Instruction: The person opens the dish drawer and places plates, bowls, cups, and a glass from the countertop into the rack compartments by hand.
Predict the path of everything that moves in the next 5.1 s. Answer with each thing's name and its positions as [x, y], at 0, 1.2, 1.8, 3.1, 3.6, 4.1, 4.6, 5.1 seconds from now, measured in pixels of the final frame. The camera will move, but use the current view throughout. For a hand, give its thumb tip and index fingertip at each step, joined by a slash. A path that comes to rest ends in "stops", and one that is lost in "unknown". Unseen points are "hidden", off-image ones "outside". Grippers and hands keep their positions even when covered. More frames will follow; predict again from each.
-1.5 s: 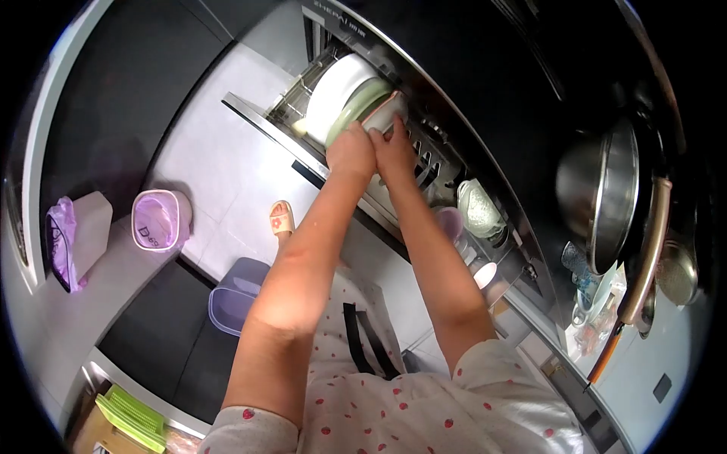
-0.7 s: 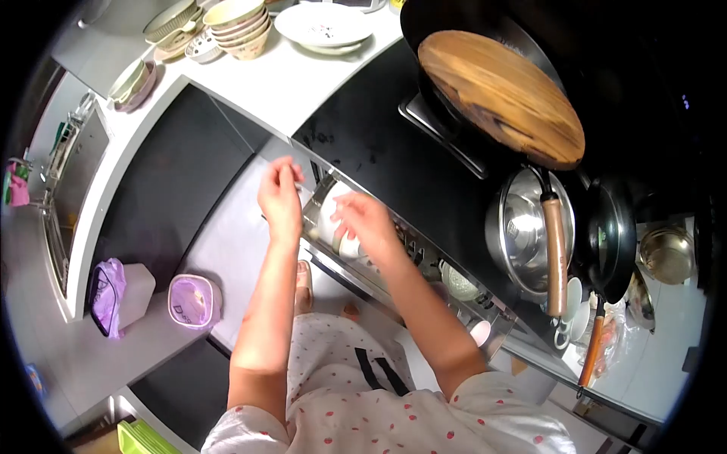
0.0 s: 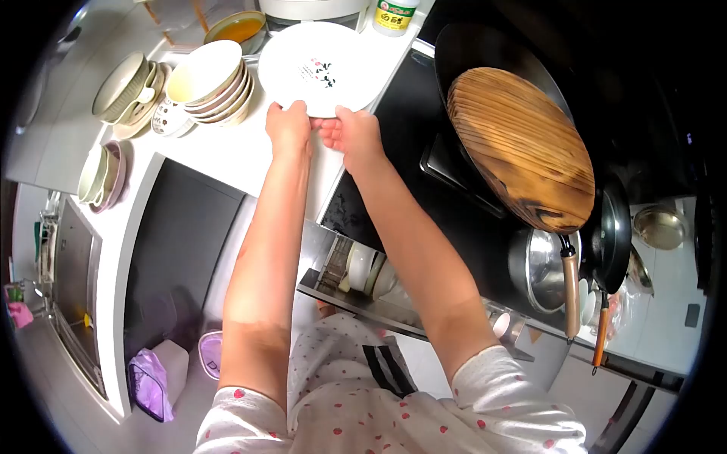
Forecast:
white plate with floral print: [320, 69] [396, 193] [428, 250] [308, 128] [320, 179] hidden hidden hidden
pale green two-handled dish: hidden [329, 95] [332, 166] [257, 255] [333, 323] [432, 322] [431, 296] [421, 276]
left hand: [302, 104]/[298, 100] [313, 123]/[314, 123] [338, 209]/[325, 187] [257, 296]/[243, 263] [309, 350]/[300, 321] [408, 331]/[400, 314] [443, 317]/[440, 311] [425, 297]/[423, 290]
right hand: [338, 106]/[332, 116] [418, 241]/[406, 238] [440, 286]/[427, 283] [324, 159]/[317, 166] [368, 316]/[378, 286] [450, 327]/[445, 316] [444, 290]/[451, 281] [418, 278]/[438, 261]

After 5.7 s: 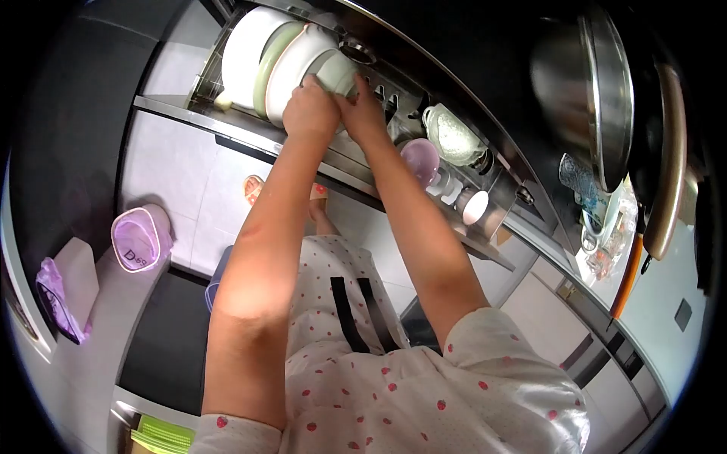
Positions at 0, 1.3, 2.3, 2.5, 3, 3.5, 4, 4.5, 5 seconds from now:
pale green two-handled dish: [333, 74] [323, 89] stops
textured clear glass bowl: [454, 136] [447, 136] [377, 107] [369, 98] [350, 94] [344, 103] stops
small purple bowl: [419, 161] [419, 161] [419, 161] [419, 161] [424, 167] [430, 172] [453, 187] [463, 197] [463, 197]
left hand: [326, 97]/[315, 91] [436, 161]/[437, 148] [373, 126]/[378, 121] [346, 110]/[349, 98] [354, 123]/[362, 107] [403, 149]/[404, 142] [399, 142]/[399, 136] [400, 141]/[399, 133] [422, 163]/[424, 149]
right hand: [333, 99]/[360, 77] [463, 166]/[460, 166] [378, 113]/[400, 102] [363, 109]/[392, 92] [437, 148]/[446, 141] [427, 170]/[430, 166] [450, 178]/[451, 171] [466, 164]/[467, 156] [460, 147]/[459, 140]

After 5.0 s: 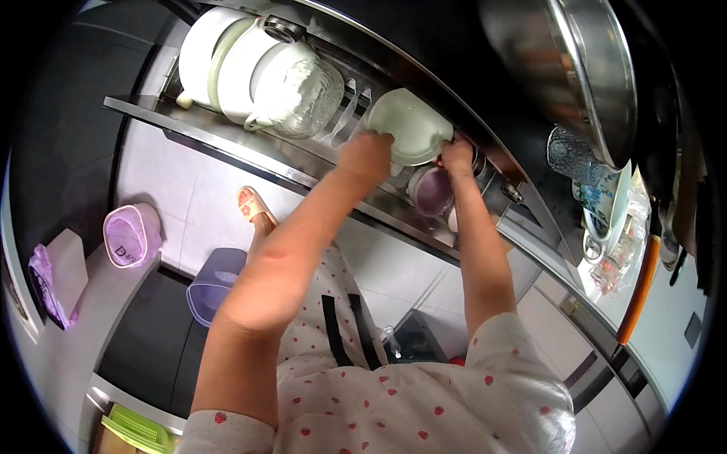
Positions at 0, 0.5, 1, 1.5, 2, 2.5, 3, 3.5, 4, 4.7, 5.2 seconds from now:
pale green two-handled bowl: [409, 127] [363, 120] [346, 92] [310, 74] [318, 78] [321, 91] stops
left hand: [386, 156]/[389, 141] [376, 155]/[375, 154] [325, 114]/[325, 110] [276, 96]/[283, 91] [173, 72]/[184, 59] unknown
right hand: [441, 143]/[441, 136] [394, 114]/[400, 114] [336, 85]/[367, 75] [301, 87]/[340, 62] [290, 101]/[319, 78] unknown

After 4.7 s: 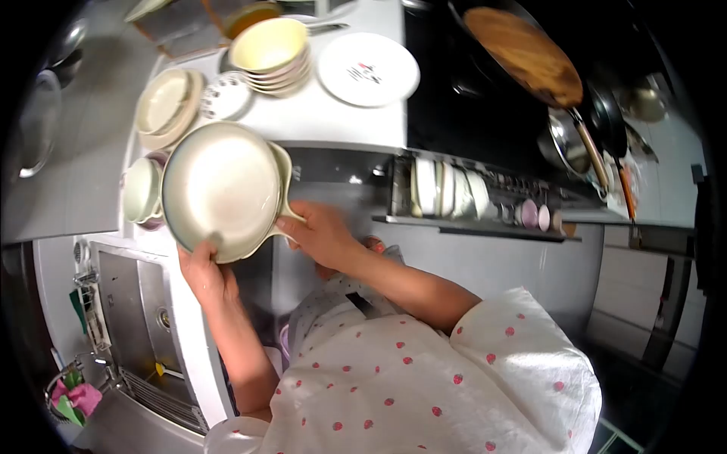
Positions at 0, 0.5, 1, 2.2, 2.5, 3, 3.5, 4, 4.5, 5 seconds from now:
ribbed bowl with dark rim: [222, 191] [427, 242] [489, 249] [500, 239] [496, 242] [495, 240] [495, 237] [505, 234] [531, 211] [523, 206]
cream square dish with handle and bear print: [279, 187] [467, 239] [518, 254] [531, 206] [515, 200] [493, 186] [485, 186] [503, 196] stops
left hand: [214, 244]/[194, 214] [425, 281]/[405, 255] [480, 272]/[467, 251] [499, 264]/[487, 250] [493, 267]/[481, 255] [493, 264]/[479, 252] [492, 261]/[477, 248] [501, 256]/[487, 242] [525, 221]/[512, 216] [512, 236]/[510, 229]
right hand: [281, 221]/[291, 231] [472, 270]/[461, 266] [512, 278]/[505, 274] [538, 221]/[536, 221] [519, 214]/[514, 212] [491, 206]/[492, 201] [475, 216]/[479, 203] [521, 212]/[510, 212] [545, 205]/[535, 203] [532, 201]/[534, 187]

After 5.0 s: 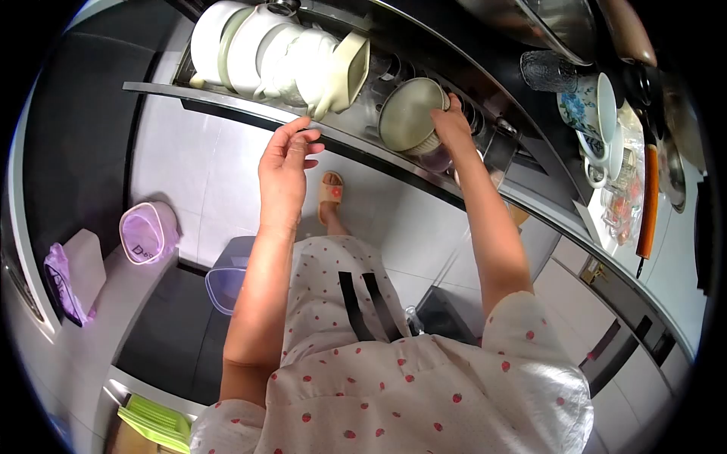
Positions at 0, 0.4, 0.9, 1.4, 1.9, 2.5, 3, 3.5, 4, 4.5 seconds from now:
ribbed bowl with dark rim: [413, 116] [411, 119] [393, 113] [369, 111] [367, 110] [392, 108] [393, 106] [403, 109] [394, 100] [383, 115]
left hand: [300, 137]/[308, 122] [277, 140]/[287, 125] [258, 128]/[267, 115] [244, 129]/[252, 115] unknown
right hand: [434, 111]/[455, 97] [431, 111]/[448, 96] [394, 95]/[420, 73] [352, 83]/[390, 67] [352, 82]/[388, 70] [384, 93]/[409, 72] [420, 103]/[432, 87] [430, 98]/[437, 95] [406, 93]/[418, 84] [360, 85]/[394, 72]

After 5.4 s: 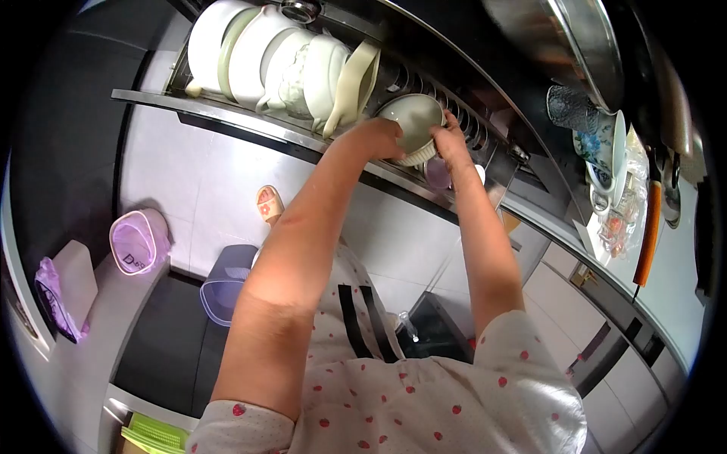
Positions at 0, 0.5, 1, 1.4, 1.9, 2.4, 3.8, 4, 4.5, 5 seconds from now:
ribbed bowl with dark rim: [411, 127] [397, 100] [369, 99] [370, 96] [374, 103] [390, 116] [409, 96] [412, 90] [418, 87] [402, 90]
left hand: [402, 158]/[398, 134] [383, 130]/[378, 127] [349, 99]/[345, 84] [319, 97]/[322, 84] [307, 106]/[309, 92] [330, 111]/[330, 99] [367, 117]/[367, 107] [398, 115]/[397, 102] [415, 91]/[413, 90] [396, 73]/[400, 78]
right hand: [429, 126]/[440, 113] [397, 88]/[424, 81] [364, 69]/[392, 68] [372, 88]/[406, 73] [380, 100]/[415, 85] [388, 116]/[424, 106] [418, 87]/[448, 93] [401, 81]/[442, 87] [416, 94]/[432, 85] [414, 114]/[424, 94]

